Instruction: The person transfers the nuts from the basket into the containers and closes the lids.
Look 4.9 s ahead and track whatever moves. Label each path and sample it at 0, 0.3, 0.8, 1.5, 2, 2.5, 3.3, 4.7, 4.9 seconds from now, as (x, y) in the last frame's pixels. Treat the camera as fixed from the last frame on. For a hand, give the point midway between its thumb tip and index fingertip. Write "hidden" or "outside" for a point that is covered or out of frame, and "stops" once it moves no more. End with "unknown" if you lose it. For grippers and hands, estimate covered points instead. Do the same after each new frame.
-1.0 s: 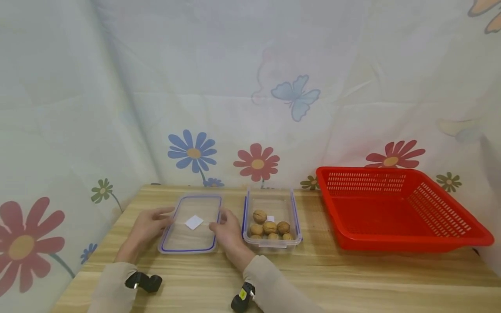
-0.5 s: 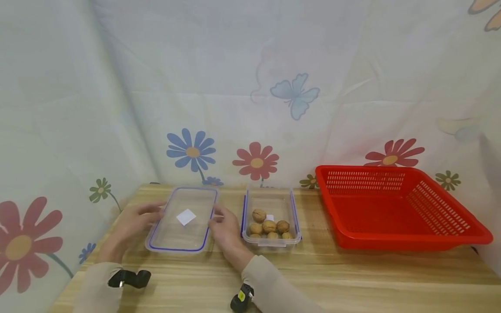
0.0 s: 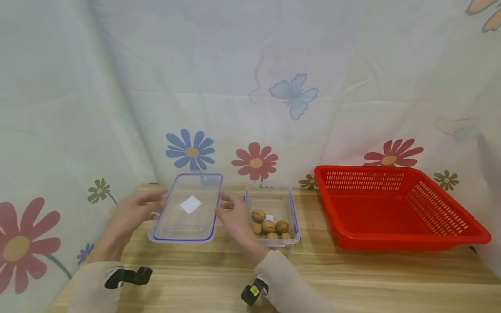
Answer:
clear plastic lid with blue seal: (189, 206) (207, 200) (239, 194) (264, 194) (266, 192) (267, 178) (268, 185) (270, 204) (270, 205)
left hand: (165, 194) (180, 189) (211, 184) (235, 181) (235, 181) (235, 180) (239, 177) (244, 192) (245, 193)
right hand: (214, 199) (232, 192) (261, 187) (286, 187) (289, 184) (286, 186) (289, 180) (286, 194) (286, 195)

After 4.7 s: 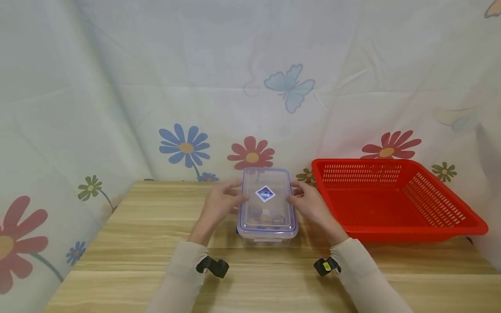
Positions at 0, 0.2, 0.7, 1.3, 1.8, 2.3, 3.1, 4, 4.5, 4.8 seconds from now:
left hand: (241, 188) (241, 189) (241, 193) (237, 194) (232, 194) stops

